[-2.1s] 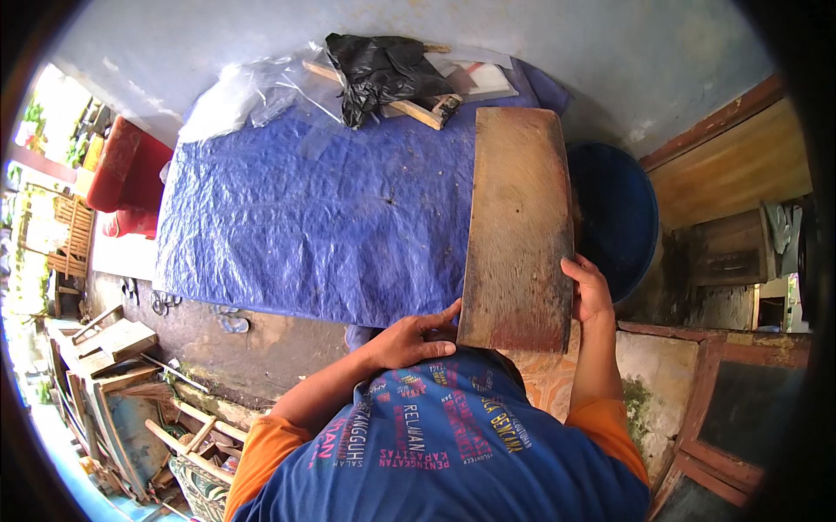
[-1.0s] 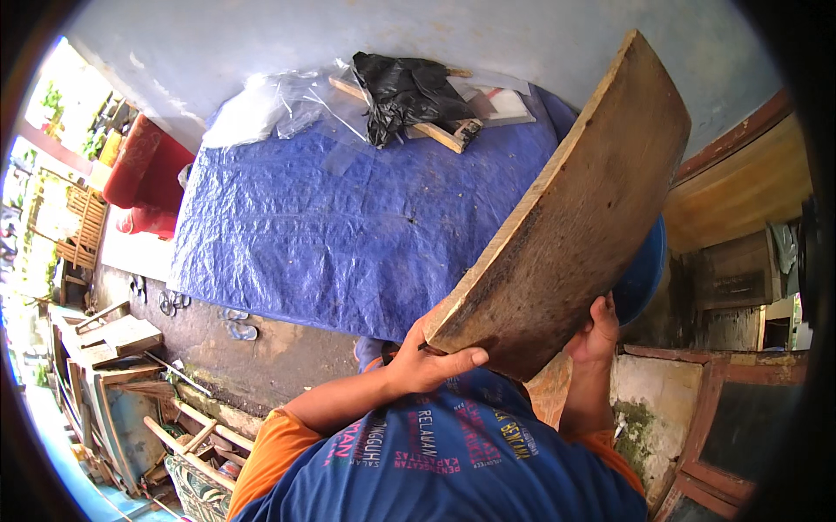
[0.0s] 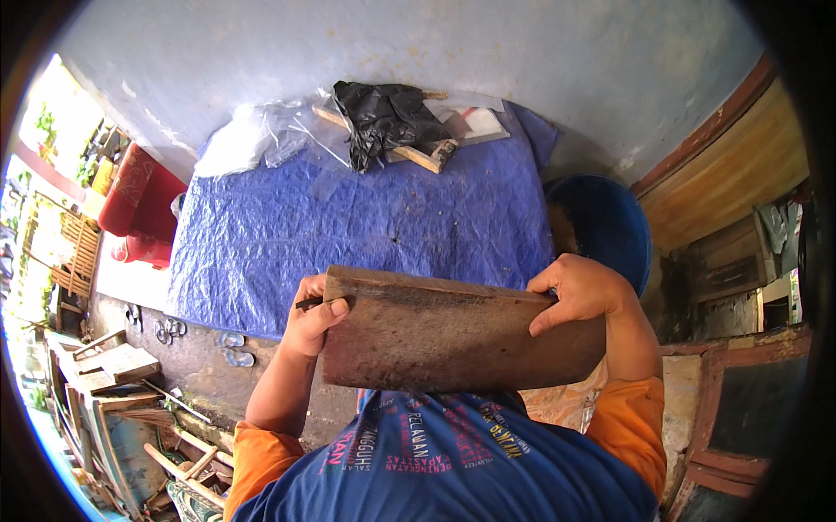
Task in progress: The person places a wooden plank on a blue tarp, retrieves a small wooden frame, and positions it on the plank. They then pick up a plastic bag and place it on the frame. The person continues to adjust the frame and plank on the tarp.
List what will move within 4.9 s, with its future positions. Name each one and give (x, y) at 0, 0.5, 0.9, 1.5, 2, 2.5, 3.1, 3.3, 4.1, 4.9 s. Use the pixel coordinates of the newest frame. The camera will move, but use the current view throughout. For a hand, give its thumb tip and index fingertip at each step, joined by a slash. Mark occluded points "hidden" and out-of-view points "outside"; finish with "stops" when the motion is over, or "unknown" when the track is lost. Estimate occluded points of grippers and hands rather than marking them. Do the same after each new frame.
wooden plank: (457, 333) (512, 261) (521, 269) (520, 246) (521, 242) (522, 236) (524, 237) (526, 239) (516, 242) (510, 226)
black rubber strip: (308, 303) (315, 305) (351, 334) (359, 331) (358, 334) (386, 333) (395, 341) (394, 340) (383, 341) (395, 338)
left hand: (341, 308)/(353, 304) (302, 278)/(320, 265) (343, 307)/(364, 298) (353, 302)/(376, 298) (351, 305)/(374, 301) (365, 306)/(394, 299) (378, 311)/(409, 310) (378, 311)/(408, 309) (366, 308)/(396, 308) (382, 310)/(411, 308)
right hand: (536, 334)/(529, 306) (556, 273)/(551, 270) (554, 263)/(545, 267) (548, 238)/(545, 242) (546, 235)/(551, 244) (479, 310)/(482, 303) (479, 317)/(482, 288) (481, 331)/(486, 287) (531, 284)/(554, 270) (528, 265)/(549, 251)

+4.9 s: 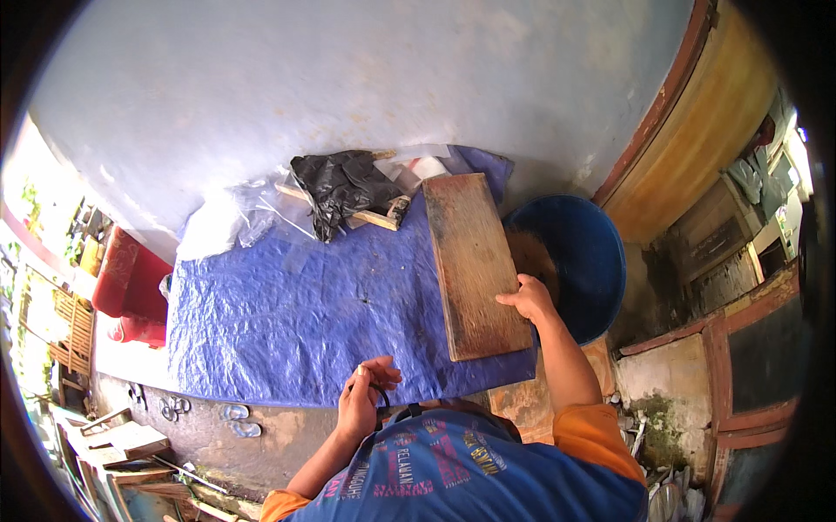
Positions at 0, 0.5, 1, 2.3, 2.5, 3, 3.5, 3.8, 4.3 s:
black rubber strip: (378, 389) (377, 381) (379, 366) (428, 323) (435, 321) (466, 334) (497, 358) (493, 359) (490, 353)
small orange lighter: hidden hidden (421, 375) (474, 386) (466, 391) (478, 388) (477, 404) (476, 402) (476, 397)
left hand: (360, 365)/(389, 360) (344, 360)/(372, 344) (347, 352)/(374, 324) (405, 308)/(433, 316) (411, 304)/(438, 317) (442, 310)/(471, 320) (476, 333)/(503, 350) (473, 336)/(501, 352) (470, 331)/(497, 347)
right hand: (498, 298)/(518, 280) (463, 316)/(468, 298) (396, 381)/(398, 388) (484, 364)/(481, 351) (478, 372)/(474, 355) (474, 389)/(471, 373) (505, 379)/(478, 375) (505, 379)/(484, 357) (500, 373)/(481, 356)

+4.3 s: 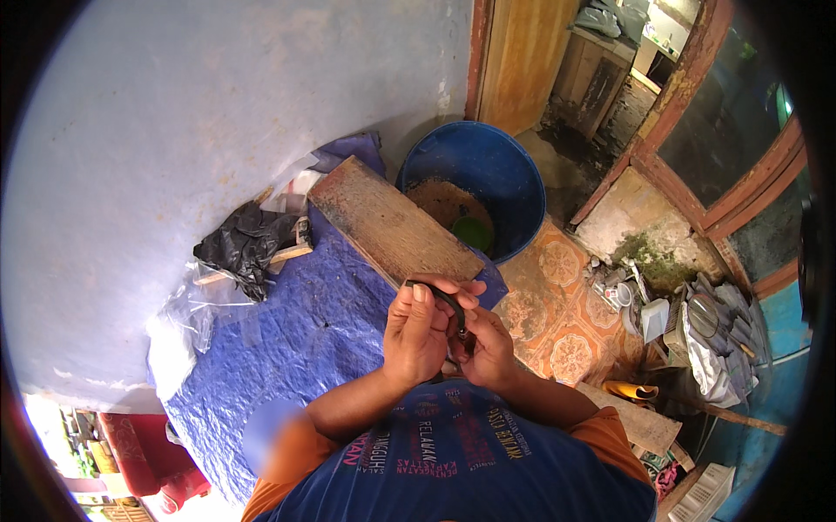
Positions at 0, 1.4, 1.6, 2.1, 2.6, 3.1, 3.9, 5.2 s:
black rubber strip: (445, 296) (443, 296) (443, 296) (444, 298) (445, 299) (445, 303) (440, 314) (435, 314)
left hand: (416, 290)/(448, 287) (416, 291)/(447, 289) (416, 292)/(448, 289) (419, 293)/(449, 291) (421, 295)/(452, 295) (421, 298)/(451, 297) (417, 312)/(447, 310) (410, 316)/(439, 309)
right hand: (470, 307)/(444, 304) (469, 303)/(443, 302) (469, 303)/(443, 302) (469, 302)/(443, 301) (468, 307)/(443, 307) (470, 309)/(442, 307) (461, 314)/(439, 319) (451, 338)/(436, 318)

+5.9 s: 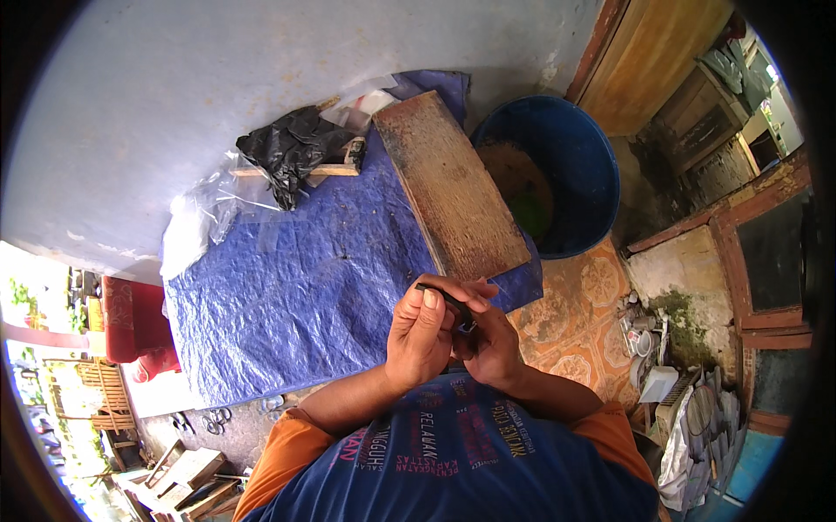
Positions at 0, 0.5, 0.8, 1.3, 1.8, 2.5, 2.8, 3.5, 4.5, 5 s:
right hand: (457, 324)/(450, 293) (474, 307)/(448, 304) (474, 307)/(446, 302) (477, 312)/(450, 307) (475, 307)/(448, 307) (459, 325)/(453, 298) (463, 319)/(446, 304) (460, 317)/(443, 302) (471, 302)/(446, 304) (475, 297)/(449, 302)

